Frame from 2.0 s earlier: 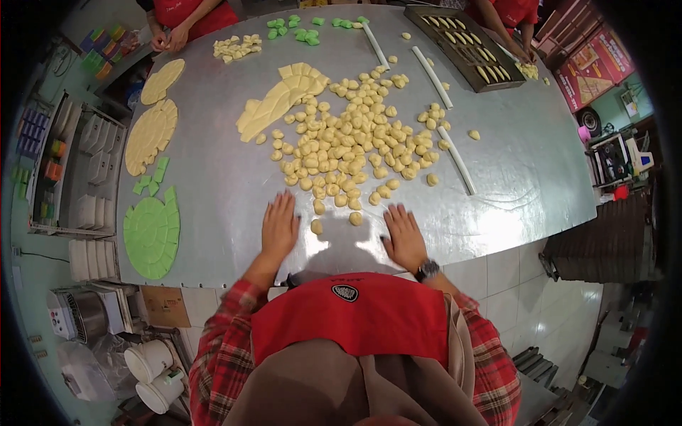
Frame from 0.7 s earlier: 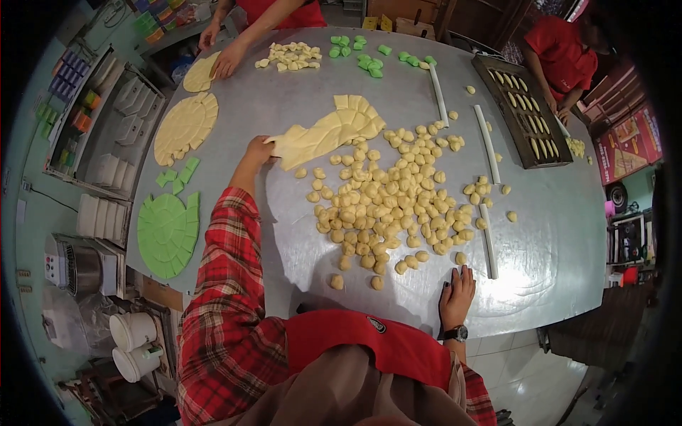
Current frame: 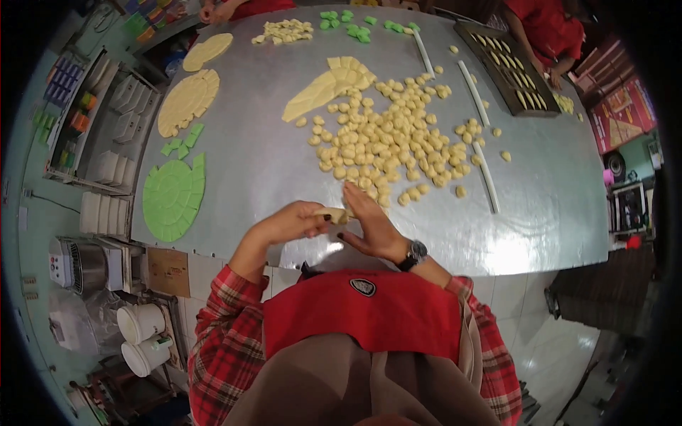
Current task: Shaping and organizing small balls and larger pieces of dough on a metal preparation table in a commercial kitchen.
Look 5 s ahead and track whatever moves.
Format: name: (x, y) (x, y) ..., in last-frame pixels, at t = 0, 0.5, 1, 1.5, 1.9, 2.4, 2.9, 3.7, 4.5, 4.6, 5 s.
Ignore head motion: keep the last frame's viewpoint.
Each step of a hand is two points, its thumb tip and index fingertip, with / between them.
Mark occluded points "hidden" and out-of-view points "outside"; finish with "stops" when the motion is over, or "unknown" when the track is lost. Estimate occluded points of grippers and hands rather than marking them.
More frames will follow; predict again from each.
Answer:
scored yellow dough sheet: (329, 85) (329, 85) (329, 85) (329, 85) (329, 85) (329, 85) (329, 85) (329, 85) (329, 85) (338, 84) (347, 86)
small yellow dough piece: (331, 215) (344, 227) (320, 217) (300, 209) (286, 203) hidden hidden hidden hidden hidden hidden
left hand: (320, 214)/(327, 218) (340, 236)/(344, 240) (358, 235)/(358, 244) (312, 195)/(309, 174) (299, 206)/(295, 184) (414, 229)/(428, 204) (393, 244)/(389, 249) (320, 202)/(312, 180) (305, 105)/(288, 98) (300, 111)/(279, 111) (308, 116)/(297, 115)
right hand: (352, 224)/(348, 197) (409, 237)/(414, 210) (379, 270)/(380, 266) (448, 231)/(462, 211) (455, 247)/(457, 239) (439, 215)/(443, 211) (396, 253)/(393, 226) (416, 238)/(423, 215) (465, 202)/(474, 176) (447, 230)/(452, 210) (439, 232)/(441, 215)

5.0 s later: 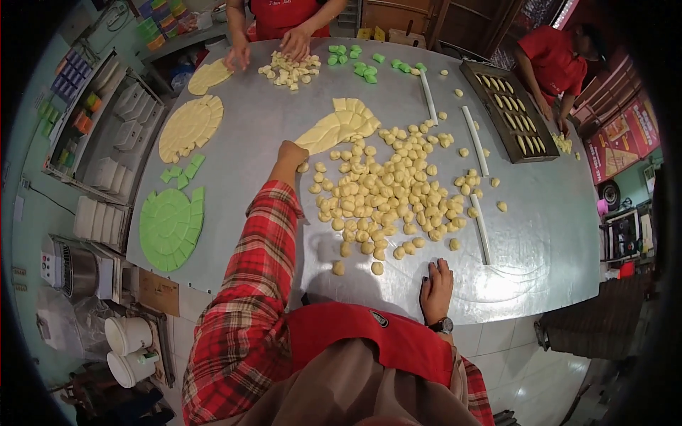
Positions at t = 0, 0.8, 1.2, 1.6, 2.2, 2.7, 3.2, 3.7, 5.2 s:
small yellow dough piece: (303, 144) (314, 275) (332, 268) hidden hidden hidden hidden hidden hidden
small yellow dough piece: hidden hidden hidden hidden hidden (310, 135) (229, 189) (335, 282) (270, 247)
left hand: (297, 155)/(287, 154) (324, 277)/(324, 281) (326, 271)/(329, 278) (307, 258)/(297, 234) (344, 204)/(336, 173) (306, 137)/(297, 133) (235, 195)/(235, 193) (333, 283)/(336, 287) (279, 245)/(277, 235)
right hand: (426, 279)/(429, 262) (331, 287)/(317, 264) (365, 314)/(365, 308) (410, 293)/(420, 271) (458, 256)/(457, 244) (434, 272)/(438, 254) (428, 270)/(430, 254) (337, 294)/(332, 274) (429, 299)/(429, 289)

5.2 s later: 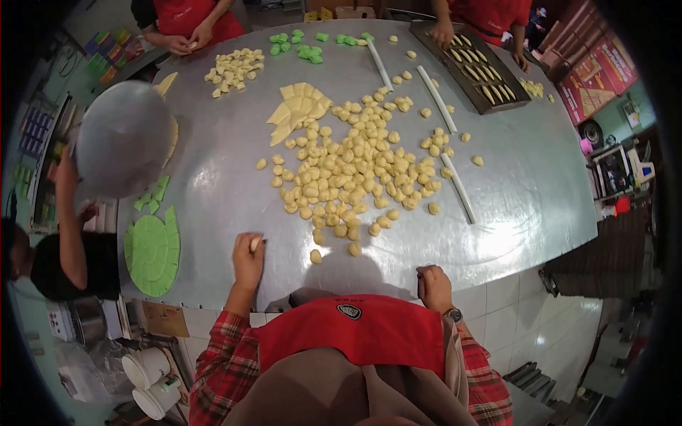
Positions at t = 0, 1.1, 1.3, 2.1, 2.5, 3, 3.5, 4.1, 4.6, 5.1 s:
small yellow dough piece: hidden (252, 154) (222, 194) (287, 240) (289, 230) (292, 219) hidden hidden hidden hidden
small yellow dough piece: hidden hidden hidden hidden hidden hidden hidden (297, 176) (337, 285) hidden
left hand: (263, 240)/(259, 231) (248, 163)/(251, 157) (231, 200)/(232, 192) (299, 241)/(304, 237) (288, 231)/(278, 208) (295, 225)/(295, 212) (289, 119)/(281, 105) (295, 188)/(299, 185) (328, 281)/(333, 283) (282, 227)/(274, 206)
right hand: (423, 272)/(422, 262) (413, 245)/(411, 230) (401, 245)/(398, 230) (367, 296)/(361, 298) (411, 250)/(416, 229) (432, 225)/(429, 214) (424, 243)/(423, 228) (394, 249)/(389, 231) (350, 288)/(345, 281) (410, 244)/(415, 223)

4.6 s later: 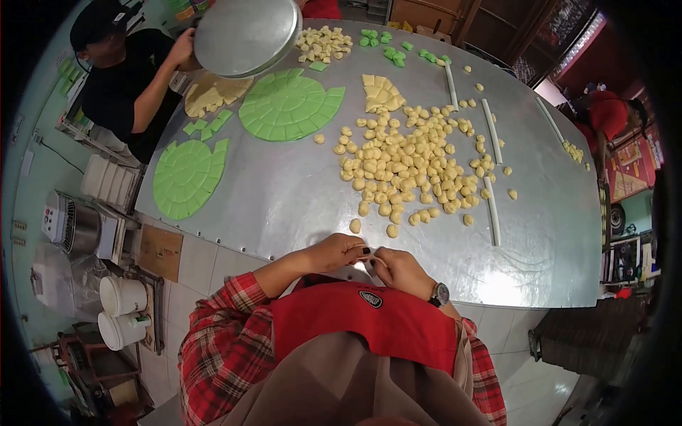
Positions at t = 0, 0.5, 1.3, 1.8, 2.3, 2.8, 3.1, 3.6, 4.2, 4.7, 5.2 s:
small yellow dough piece: hidden hidden hidden (359, 105) (399, 155) (337, 195) (325, 193) hidden hidden (312, 216) hidden
small yellow dough lump: hidden hidden hidden hidden hidden (353, 194) (382, 69) stops
left hand: (361, 250)/(364, 255) (327, 193)/(326, 171) (368, 112)/(368, 100) (355, 97)/(358, 104) (378, 158)/(386, 151) (330, 193)/(341, 189) (326, 191)/(333, 183) (362, 235)/(364, 246) (323, 221)/(324, 196) (320, 217)/(323, 204) (353, 97)/(344, 95)
right hand: (380, 263)/(376, 255) (437, 247)/(447, 228) (464, 234)/(468, 219) (454, 248)/(456, 235) (404, 194)/(410, 172) (353, 191)/(348, 180) (381, 101)/(374, 85) (364, 243)/(357, 227) (422, 269)/(424, 249) (445, 257)/(444, 252) (455, 250)/(459, 234)

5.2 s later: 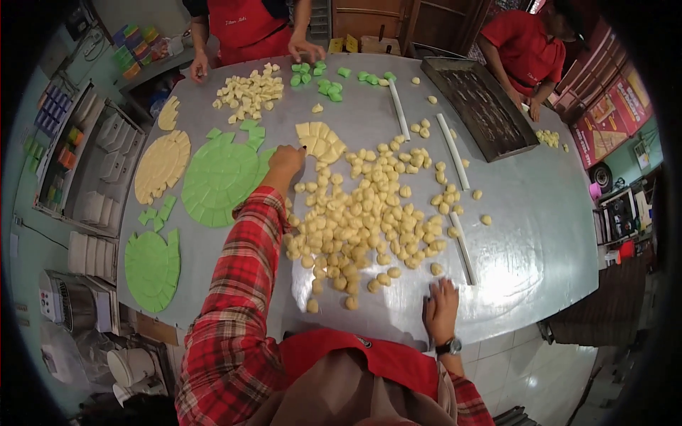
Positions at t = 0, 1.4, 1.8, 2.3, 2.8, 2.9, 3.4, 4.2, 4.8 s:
scored yellow dough sheet: (320, 141) (263, 236) stops
thick yellow dough strip: hidden (304, 305) (289, 301) (252, 275) (252, 275) (252, 275) (252, 275) (246, 279) (253, 269)
small yellow dough piece: hidden hidden (254, 325) (239, 310) (225, 295) (223, 293) (219, 284) hidden hidden
left hand: (306, 151)/(297, 149) (271, 309)/(275, 290) (254, 334)/(259, 331) (237, 322)/(241, 328) (241, 304)/(249, 307) (228, 297)/(231, 287) (223, 286)/(219, 271) (243, 288)/(242, 277) (241, 319)/(246, 325)
right hand: (432, 300)/(435, 284) (315, 293)/(303, 284) (282, 286)/(274, 283) (240, 332)/(216, 312) (276, 335)/(276, 332) (297, 327)/(292, 316) (297, 322)/(293, 305) (261, 280)/(256, 264) (246, 328)/(241, 318)

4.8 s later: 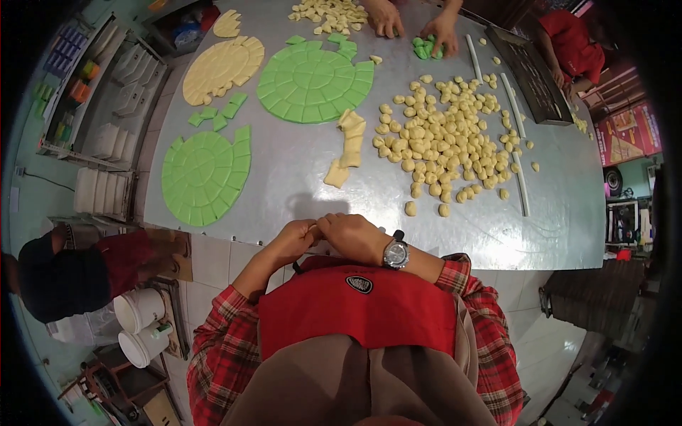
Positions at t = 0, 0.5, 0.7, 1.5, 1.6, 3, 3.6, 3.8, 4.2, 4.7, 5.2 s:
scored yellow dough sheet: (352, 136) (352, 136) (352, 136) (352, 136) (352, 136) (352, 136) (352, 136) (352, 136) (352, 134) (369, 134) (369, 134)
left hand: (320, 230)/(322, 237) (304, 209)/(303, 191) (315, 175)/(313, 156) (348, 173)/(336, 154) (341, 174)/(329, 155) (319, 214)/(319, 192) (343, 212)/(344, 204) (375, 184)/(369, 176) (337, 166)/(326, 160) (419, 241)/(418, 239) (368, 223)/(365, 207)
right hand: (330, 238)/(325, 227) (371, 238)/(364, 223) (345, 210)/(338, 189) (485, 128)/(498, 108) (465, 137)/(476, 116) (362, 243)/(358, 225) (385, 235)/(383, 212) (450, 178)/(449, 163) (456, 205)/(457, 182) (428, 248)/(419, 230) (484, 243)/(482, 231)

